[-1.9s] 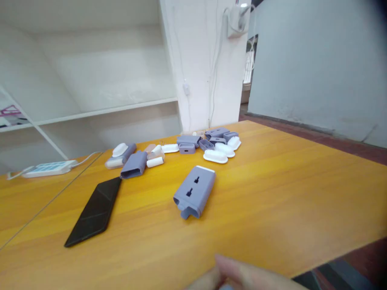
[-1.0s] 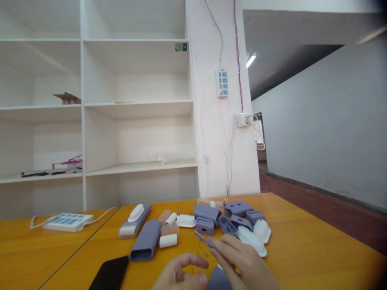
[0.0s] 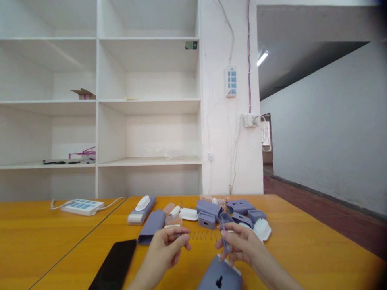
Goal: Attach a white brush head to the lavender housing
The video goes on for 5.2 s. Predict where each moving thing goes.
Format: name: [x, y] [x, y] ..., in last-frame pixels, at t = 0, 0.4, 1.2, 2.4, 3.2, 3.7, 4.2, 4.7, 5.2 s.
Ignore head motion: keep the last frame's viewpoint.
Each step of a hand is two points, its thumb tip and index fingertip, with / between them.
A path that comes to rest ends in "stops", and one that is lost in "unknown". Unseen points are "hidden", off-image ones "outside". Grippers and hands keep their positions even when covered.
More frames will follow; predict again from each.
lavender plate with metal spring: [215, 237] [209, 236] [193, 257] [190, 259] [189, 258] [190, 253] stops
left hand: [189, 232]/[190, 233] [179, 224]/[181, 226] [172, 221]/[172, 214] [189, 258]/[190, 251] [189, 260]/[189, 251] [188, 261]/[187, 247] [187, 260]/[188, 243] [169, 222]/[170, 230] [160, 236]/[150, 222]
right hand: [222, 229]/[219, 231] [226, 221]/[218, 225] [221, 232]/[212, 231] [238, 225]/[238, 223] [234, 228]/[235, 229] [247, 220]/[248, 219] [243, 220]/[244, 217] [245, 221]/[245, 219] [230, 231]/[232, 227]

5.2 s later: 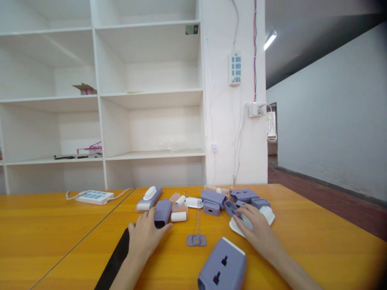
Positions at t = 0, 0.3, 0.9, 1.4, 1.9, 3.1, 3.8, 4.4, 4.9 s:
short lavender oval cap: [230, 208] [230, 208] [230, 208] [230, 208] [230, 208] [230, 208] [230, 207] [233, 198] [196, 210]
left hand: [168, 222]/[157, 210] [160, 211]/[152, 205] [167, 221]/[160, 217] [194, 237]/[197, 223] [198, 240]/[196, 224] [204, 245]/[198, 226] [199, 225]/[196, 212] [195, 222]/[190, 205] [194, 218]/[192, 200]
right hand: [235, 217]/[236, 214] [232, 223]/[233, 217] [238, 214]/[246, 222] [255, 213]/[259, 213] [254, 214]/[258, 212] [237, 216]/[237, 217] [230, 204]/[236, 207] [231, 199]/[233, 199] [199, 224]/[204, 200]

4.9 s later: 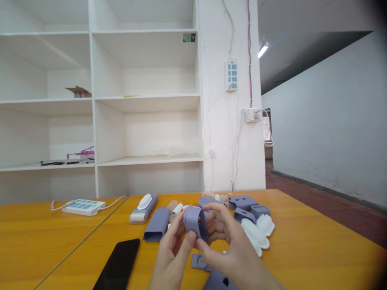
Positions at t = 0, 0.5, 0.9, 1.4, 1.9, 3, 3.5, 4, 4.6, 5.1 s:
lavender plate with metal spring: [200, 261] [200, 261] [193, 275] [187, 281] [179, 288] [176, 289] [181, 289] outside outside outside
short lavender oval cap: [196, 223] [177, 220] [177, 219] [175, 218] [174, 216] [175, 221] [182, 223] [177, 222] [179, 223] [183, 227]
left hand: [193, 233]/[191, 212] [173, 213]/[180, 209] [174, 212]/[179, 212] [172, 212]/[174, 212] [170, 210]/[172, 209] [178, 217]/[178, 215] [182, 222]/[178, 224] [174, 212]/[171, 224] [176, 213]/[174, 224] [179, 217]/[175, 231]
right hand: [199, 240]/[204, 212] [205, 227]/[204, 223] [208, 258]/[191, 240] unknown

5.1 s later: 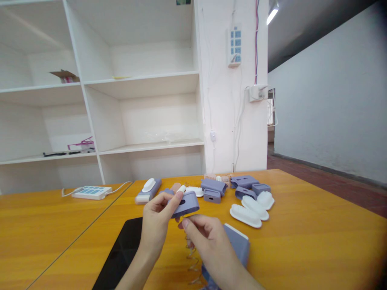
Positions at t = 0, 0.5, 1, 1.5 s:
lavender plate with metal spring: [196, 271] [197, 273] [182, 243] [190, 242]
left hand: [181, 195]/[178, 207] [183, 196]/[182, 208] [182, 197]/[180, 193] [190, 208]/[186, 207]
right hand: [182, 218]/[180, 235] [185, 215]/[177, 226] [186, 219]/[181, 216] [198, 218]/[198, 192]

